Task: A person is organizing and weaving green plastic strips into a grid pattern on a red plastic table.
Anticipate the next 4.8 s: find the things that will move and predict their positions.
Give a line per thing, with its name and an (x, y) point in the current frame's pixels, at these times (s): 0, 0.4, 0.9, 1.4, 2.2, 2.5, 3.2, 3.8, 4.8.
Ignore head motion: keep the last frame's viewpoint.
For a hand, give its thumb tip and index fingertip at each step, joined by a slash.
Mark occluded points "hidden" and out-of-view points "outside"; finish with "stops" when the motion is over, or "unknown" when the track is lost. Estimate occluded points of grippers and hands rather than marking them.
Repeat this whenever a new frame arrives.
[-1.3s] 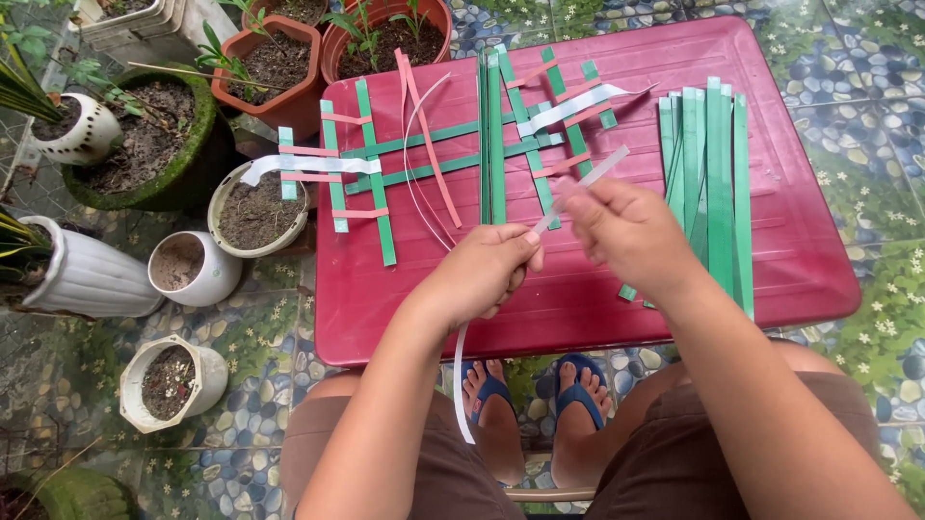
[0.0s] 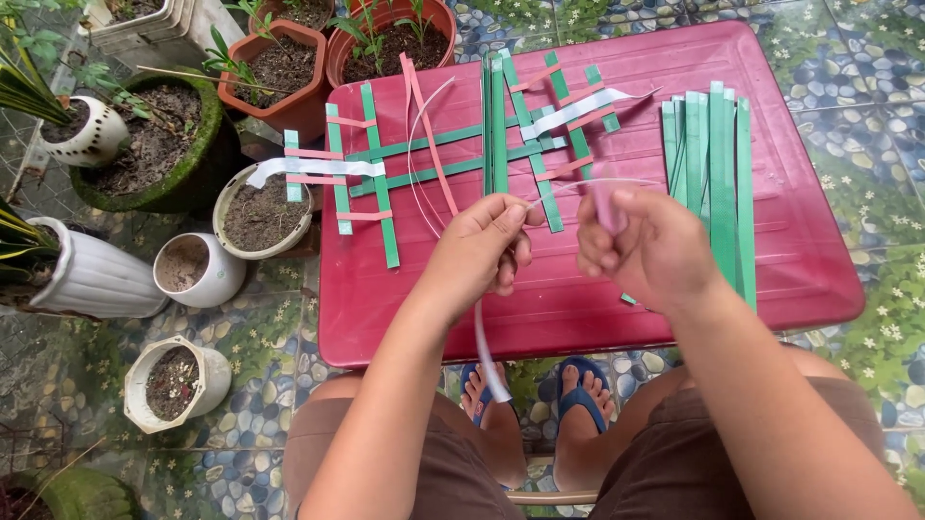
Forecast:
translucent white plastic strip: (517, 220) (528, 226) (566, 233) (576, 253) (575, 255) (565, 216) (535, 211) (567, 245) (542, 212)
small pink tool: (608, 207) (555, 220) (587, 221) (676, 155) (699, 142) (576, 235) (643, 184) (670, 151) (549, 228)
left hand: (519, 209)/(539, 221) (539, 215)/(543, 226) (570, 243)/(570, 284) (570, 269)/(564, 316) (573, 276)/(557, 319) (569, 242)/(571, 282) (538, 226)/(538, 268) (555, 257)/(554, 298) (540, 238)/(538, 205)
right hand: (624, 196)/(581, 206) (570, 225)/(546, 213) (585, 201)/(575, 220) (687, 140)/(655, 142) (724, 123)/(688, 114) (573, 226)/(537, 220) (648, 169)/(596, 146) (697, 135)/(667, 132) (553, 233)/(528, 200)

